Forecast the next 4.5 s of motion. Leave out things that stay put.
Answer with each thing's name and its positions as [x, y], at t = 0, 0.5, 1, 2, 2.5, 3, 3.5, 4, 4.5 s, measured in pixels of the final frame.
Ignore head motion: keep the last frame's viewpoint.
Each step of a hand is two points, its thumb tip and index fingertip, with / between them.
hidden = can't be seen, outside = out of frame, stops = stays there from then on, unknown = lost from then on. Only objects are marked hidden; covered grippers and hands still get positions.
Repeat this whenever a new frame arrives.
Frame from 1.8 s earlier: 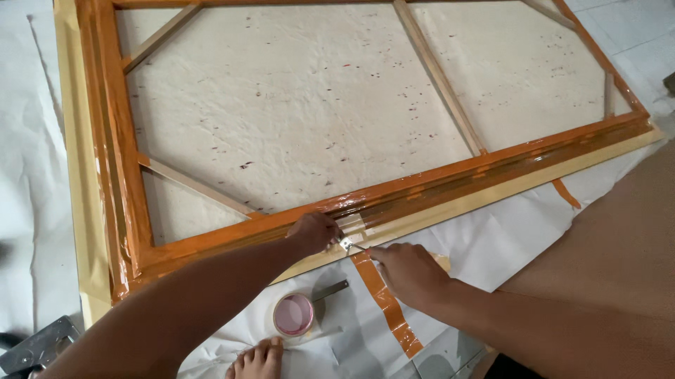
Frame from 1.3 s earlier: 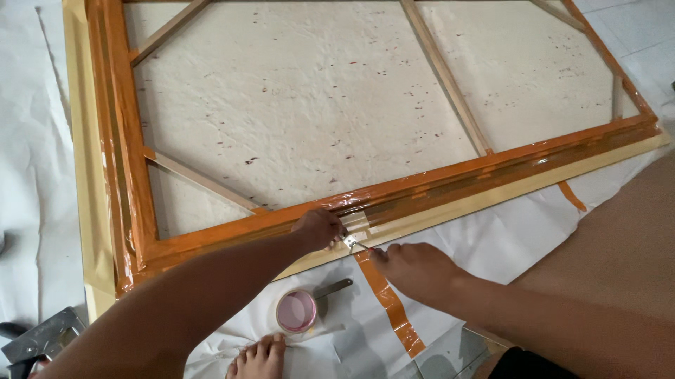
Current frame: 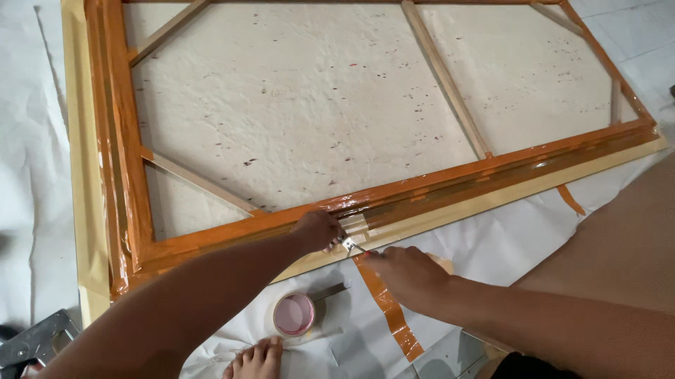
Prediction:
left hand: [332, 236]/[333, 242] [334, 232]/[339, 238] [341, 231]/[345, 236] [336, 231]/[340, 238] [337, 230]/[344, 239] [335, 224]/[335, 232] [340, 230]/[346, 237] [338, 230]/[342, 237] [336, 228]/[338, 232]
right hand: [404, 277]/[372, 269] [397, 257]/[379, 256] [363, 257]/[371, 226] [380, 273]/[366, 269] [394, 263]/[374, 255] [380, 248]/[389, 235] [369, 252]/[362, 248] [388, 267]/[380, 267] [378, 265]/[369, 234]

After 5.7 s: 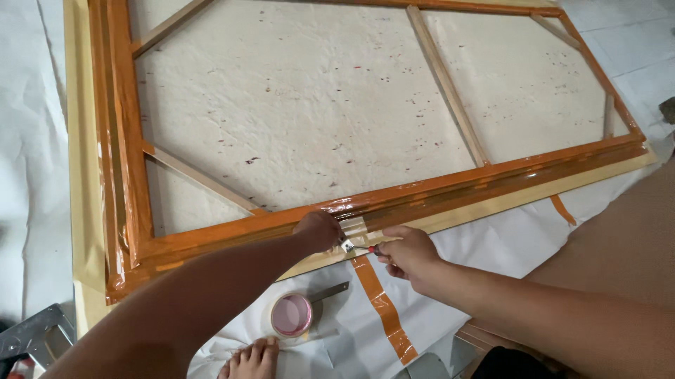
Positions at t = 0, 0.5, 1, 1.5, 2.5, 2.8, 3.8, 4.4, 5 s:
left hand: [330, 243]/[330, 233] [330, 247]/[330, 240] [340, 231]/[338, 237] [329, 236]/[329, 235] [329, 236]/[329, 237] [337, 231]/[335, 239] [330, 242]/[330, 237] [332, 233]/[332, 234] [338, 234]/[341, 237]
right hand: [382, 247]/[388, 233] [384, 260]/[364, 258] [393, 264]/[371, 260] [377, 226]/[384, 219] [380, 257]/[378, 230] [391, 270]/[366, 265] [374, 255]/[355, 242] [395, 266]/[376, 261] [381, 252]/[386, 232]

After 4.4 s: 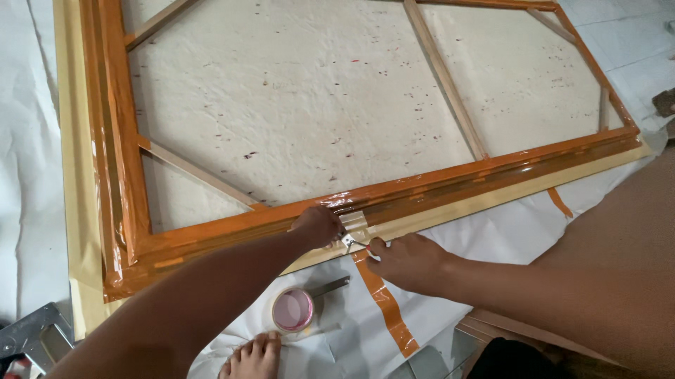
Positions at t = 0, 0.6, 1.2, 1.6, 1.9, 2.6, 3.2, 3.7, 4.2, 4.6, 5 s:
screwdriver with red and black handle: [373, 248] [378, 247] [377, 232] [376, 243] [377, 242] [376, 243] [379, 246] [380, 245] [380, 248] [382, 249] [374, 250]
left hand: [332, 229]/[332, 230] [339, 230]/[342, 233] [343, 254]/[350, 248] [322, 269]/[346, 245] [319, 265]/[345, 248] [318, 273]/[349, 247] [316, 273]/[350, 245] [320, 268]/[341, 246] [351, 234]/[342, 234] [340, 229]/[335, 233] [333, 229]/[329, 233]
right hand: [398, 261]/[378, 257] [383, 247]/[388, 227] [371, 234]/[365, 223] [375, 222]/[370, 224] [365, 214]/[361, 218] [373, 217]/[372, 217] [380, 225]/[377, 224] [398, 250]/[385, 244] [397, 258]/[383, 257] [383, 246]/[387, 230] [389, 260]/[367, 257]

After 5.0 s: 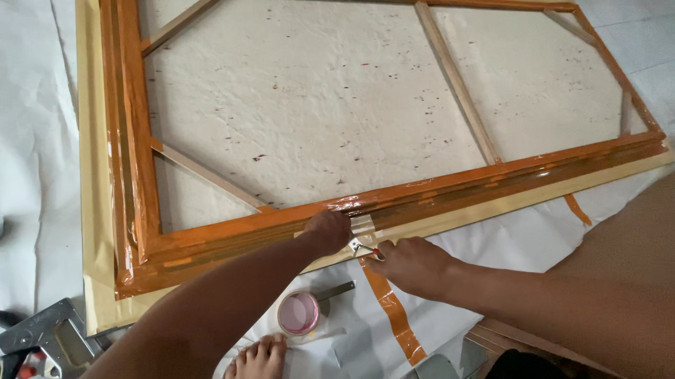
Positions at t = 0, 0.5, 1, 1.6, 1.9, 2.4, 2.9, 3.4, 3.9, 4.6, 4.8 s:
left hand: [339, 231]/[335, 236] [340, 234]/[334, 235] [345, 224]/[340, 230] [348, 229]/[338, 235] [355, 234]/[347, 231] [352, 234]/[347, 232] stops
right hand: [395, 265]/[373, 261] [387, 238]/[389, 232] [400, 264]/[373, 256] [384, 253]/[392, 235] [400, 260]/[398, 260] [398, 256]/[405, 259] [387, 256]/[402, 273] [412, 257]/[403, 249] [392, 257]/[394, 268] [395, 250]/[397, 250] [383, 240]/[398, 244]

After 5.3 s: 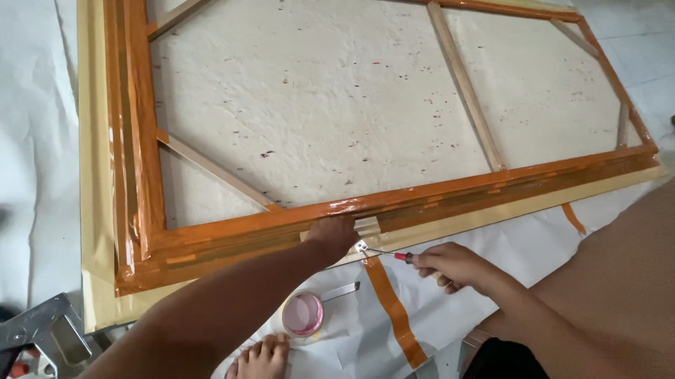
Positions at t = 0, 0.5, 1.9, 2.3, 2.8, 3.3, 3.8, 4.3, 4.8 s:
screwdriver with red and black handle: [403, 257] [421, 238] [403, 247] [402, 254] [399, 258] [400, 253] [394, 250] [388, 252] [381, 256]
left hand: [353, 235]/[348, 221] [336, 271]/[364, 251] [350, 235]/[342, 234] [329, 259]/[358, 238] [337, 246]/[342, 243] [347, 235]/[340, 233] [364, 244]/[346, 233] [358, 243]/[345, 233] [354, 240]/[344, 232]
right hand: [413, 258]/[417, 267] [432, 246]/[423, 250] [412, 257]/[410, 256] [411, 269]/[409, 265] [409, 274]/[407, 269] [411, 267]/[409, 260] [414, 260]/[385, 248] [406, 265]/[385, 244] [409, 281]/[378, 262]

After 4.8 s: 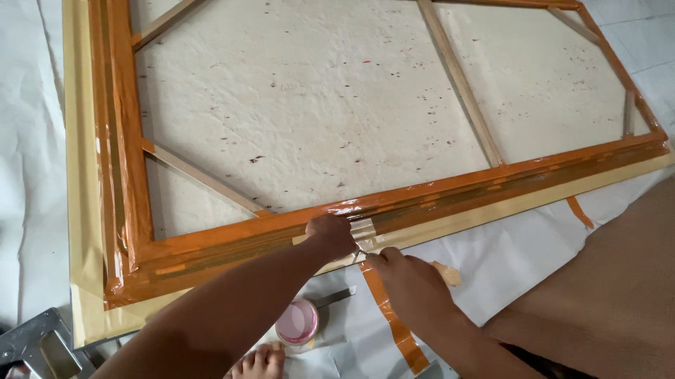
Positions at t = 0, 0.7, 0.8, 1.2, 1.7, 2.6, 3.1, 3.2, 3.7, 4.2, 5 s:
right hand: [407, 285]/[375, 267] [389, 291]/[359, 258] [404, 288]/[375, 274] [384, 281]/[360, 270] [376, 264]/[387, 249] [379, 273]/[389, 260] [405, 290]/[366, 270] [395, 286]/[364, 264] [387, 273]/[393, 252] [401, 286]/[365, 262] [392, 293]/[388, 261]

